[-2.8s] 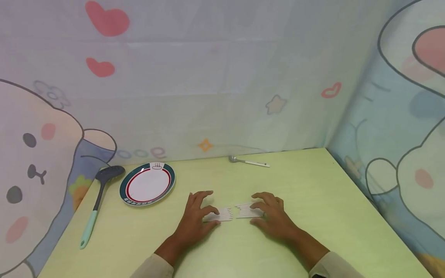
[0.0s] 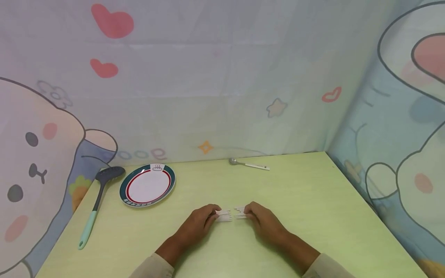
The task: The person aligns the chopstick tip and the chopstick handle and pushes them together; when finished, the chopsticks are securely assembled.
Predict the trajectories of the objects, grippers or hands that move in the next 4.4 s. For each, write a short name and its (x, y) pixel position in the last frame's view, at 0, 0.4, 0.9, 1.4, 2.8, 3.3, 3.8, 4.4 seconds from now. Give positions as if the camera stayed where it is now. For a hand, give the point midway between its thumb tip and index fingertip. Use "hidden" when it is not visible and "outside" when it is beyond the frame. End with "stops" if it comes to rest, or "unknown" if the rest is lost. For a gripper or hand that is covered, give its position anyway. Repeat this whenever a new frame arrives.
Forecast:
white chopstick tip: (219, 215) (219, 215) (219, 218) (221, 219) (221, 222) (221, 218) (222, 224) (222, 226)
left hand: (218, 209) (220, 211) (221, 214) (224, 215) (220, 217) (220, 214) (219, 220) (217, 212)
right hand: (243, 210) (237, 211) (235, 214) (235, 215) (249, 213) (248, 210) (250, 216) (250, 206)

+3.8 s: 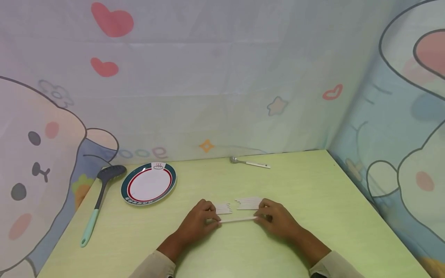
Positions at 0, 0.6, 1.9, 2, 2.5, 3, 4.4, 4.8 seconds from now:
left hand: (219, 218) (218, 210) (217, 210) (217, 209) (216, 204) (216, 205) (227, 209) (223, 208)
right hand: (251, 214) (251, 205) (250, 206) (249, 206) (248, 203) (247, 204) (243, 209) (249, 205)

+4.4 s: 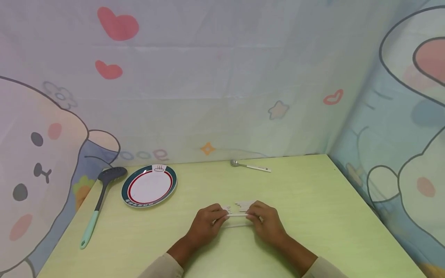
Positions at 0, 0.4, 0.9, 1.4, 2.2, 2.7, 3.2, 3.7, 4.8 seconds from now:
white chopstick tip: (224, 216) (223, 215) (222, 217) (222, 222) (223, 225) stops
left hand: (228, 212) (223, 211) (217, 212) (218, 217) (218, 216) (215, 210) (215, 211) (215, 211) (218, 204)
right hand: (243, 212) (249, 208) (252, 209) (254, 212) (252, 212) (251, 207) (251, 208) (250, 208) (245, 205)

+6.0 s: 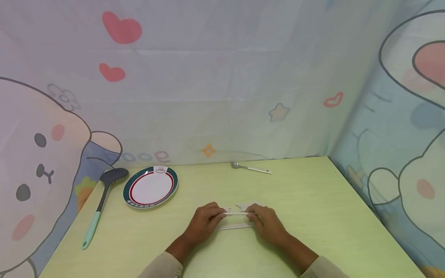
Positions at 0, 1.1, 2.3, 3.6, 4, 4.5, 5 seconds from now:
white chopstick tip: (222, 214) (223, 218) (224, 225) stops
white chopstick handle: (248, 213) (250, 216) (249, 223) stops
left hand: (225, 210) (220, 214) (221, 217) (217, 211) (217, 212) (217, 207) (220, 208)

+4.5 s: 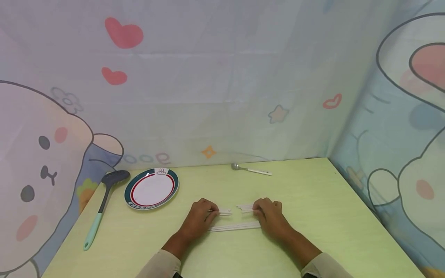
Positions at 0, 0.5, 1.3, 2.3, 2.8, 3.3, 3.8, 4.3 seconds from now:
white chopstick tip: (220, 214) (220, 214) (221, 214) (224, 217) (224, 219) (222, 215) (223, 222) (224, 225)
white chopstick handle: (251, 212) (249, 212) (247, 213) (246, 216) (246, 218) (249, 212) (248, 220) (248, 222)
left hand: (217, 209) (221, 209) (222, 209) (226, 214) (228, 215) (220, 212) (219, 216) (220, 219)
right hand: (250, 207) (245, 209) (244, 209) (241, 213) (240, 214) (247, 209) (246, 215) (246, 215)

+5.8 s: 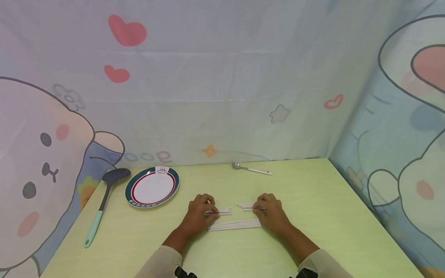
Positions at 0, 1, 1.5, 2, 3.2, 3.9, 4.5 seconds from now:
right hand: (250, 206) (245, 205) (244, 205) (244, 206) (244, 206) (242, 209) (241, 208)

